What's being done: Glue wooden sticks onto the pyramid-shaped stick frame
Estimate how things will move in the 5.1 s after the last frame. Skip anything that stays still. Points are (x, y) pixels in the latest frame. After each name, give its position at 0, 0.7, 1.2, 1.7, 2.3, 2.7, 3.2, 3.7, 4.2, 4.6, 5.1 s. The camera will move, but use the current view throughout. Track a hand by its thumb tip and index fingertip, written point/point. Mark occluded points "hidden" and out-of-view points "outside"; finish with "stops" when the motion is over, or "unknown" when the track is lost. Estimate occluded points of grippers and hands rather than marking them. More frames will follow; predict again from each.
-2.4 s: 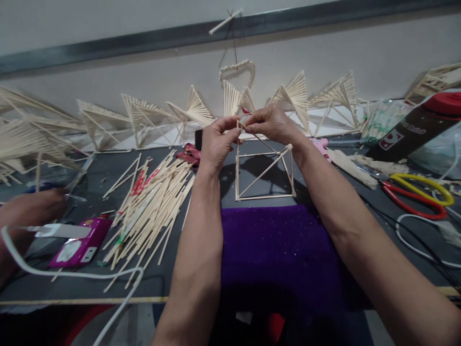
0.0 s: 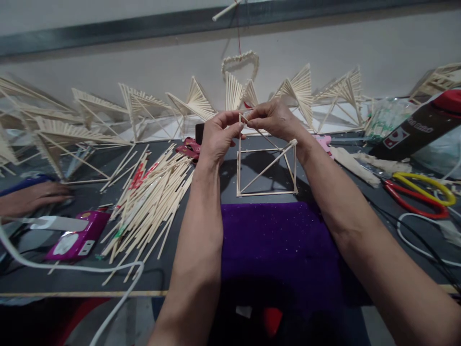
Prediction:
left hand: (244, 125)/(244, 116) (244, 124)/(244, 116) (245, 124)/(244, 113) (243, 121)/(245, 113) (243, 111)/(242, 114) (242, 113)/(243, 114) (241, 113)/(244, 115) (243, 113)/(244, 115) (244, 111)/(242, 115) (240, 110)/(243, 114) (240, 113)/(246, 111)
right hand: (245, 125)/(245, 124) (245, 125)/(246, 126) (245, 124)/(246, 125) (248, 124)/(247, 126) (250, 124)/(248, 125) (251, 123)/(247, 125) (289, 111)/(290, 114) (290, 144)/(286, 137) (289, 144)/(289, 141) stops

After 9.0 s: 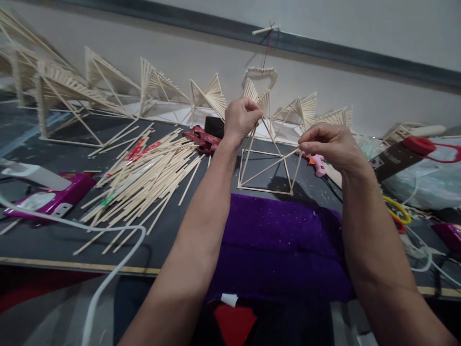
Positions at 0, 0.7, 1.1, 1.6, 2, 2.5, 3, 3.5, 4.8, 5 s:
left hand: (257, 116)/(259, 114) (258, 116)/(260, 114) (259, 116)/(259, 114) (262, 114)/(260, 114) (262, 114)/(261, 114) (262, 116)/(261, 113) (266, 114)/(264, 111) (266, 113)/(262, 112) (263, 116)/(263, 113) (266, 117)/(266, 111)

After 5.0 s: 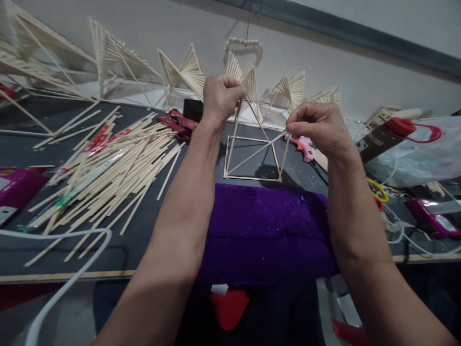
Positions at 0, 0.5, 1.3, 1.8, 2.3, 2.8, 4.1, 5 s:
left hand: (249, 97)/(250, 90) (244, 95)/(245, 93) (244, 95)/(244, 93) (247, 94)/(239, 94) (232, 80)/(232, 92) (288, 114)/(290, 110) (224, 160)/(225, 153) (223, 159)/(223, 152)
right hand: (286, 130)/(289, 129) (287, 129)/(291, 128) (286, 129)/(291, 129) (286, 129)/(290, 130) (286, 129)/(288, 129) (290, 119)/(292, 125) (275, 156)/(278, 159) (277, 147)/(273, 144)

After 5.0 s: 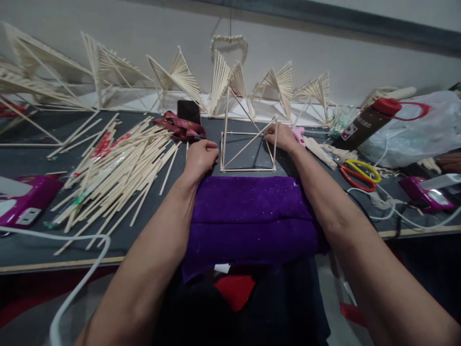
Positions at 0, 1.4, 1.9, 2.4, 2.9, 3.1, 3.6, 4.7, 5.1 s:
left hand: (217, 155)/(217, 148) (219, 154)/(219, 149) (219, 154)/(219, 150) (216, 145)/(219, 141) (211, 209)/(211, 199) (214, 222)/(214, 210) (202, 221)/(199, 216) stops
right hand: (269, 139)/(265, 137) (310, 107)/(312, 110) (282, 133)/(283, 142) (281, 129)/(286, 141) (317, 167)/(316, 172) (300, 184)/(299, 183) (306, 177)/(306, 180) (331, 201)/(331, 203) (313, 164)/(305, 160)

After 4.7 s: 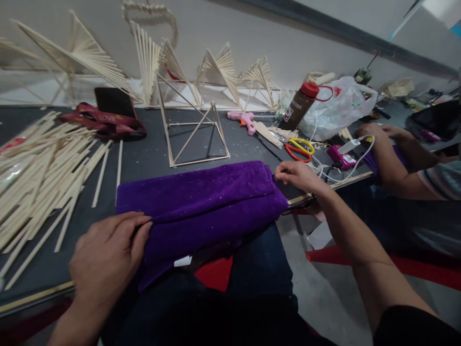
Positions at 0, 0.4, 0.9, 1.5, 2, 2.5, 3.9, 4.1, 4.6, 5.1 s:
left hand: (150, 224)/(147, 221) (148, 224)/(148, 221) (148, 224)/(146, 221) (149, 223)/(150, 211) (248, 198)/(246, 179) (245, 203)/(246, 186) stops
right hand: (276, 177)/(277, 178) (262, 148)/(255, 145) (274, 81)/(272, 88) (240, 143)/(232, 141) (234, 156)/(236, 156) (247, 146)/(249, 148) (232, 144)/(233, 145) (236, 119)/(239, 122) (223, 152)/(222, 153) (234, 120)/(238, 122)

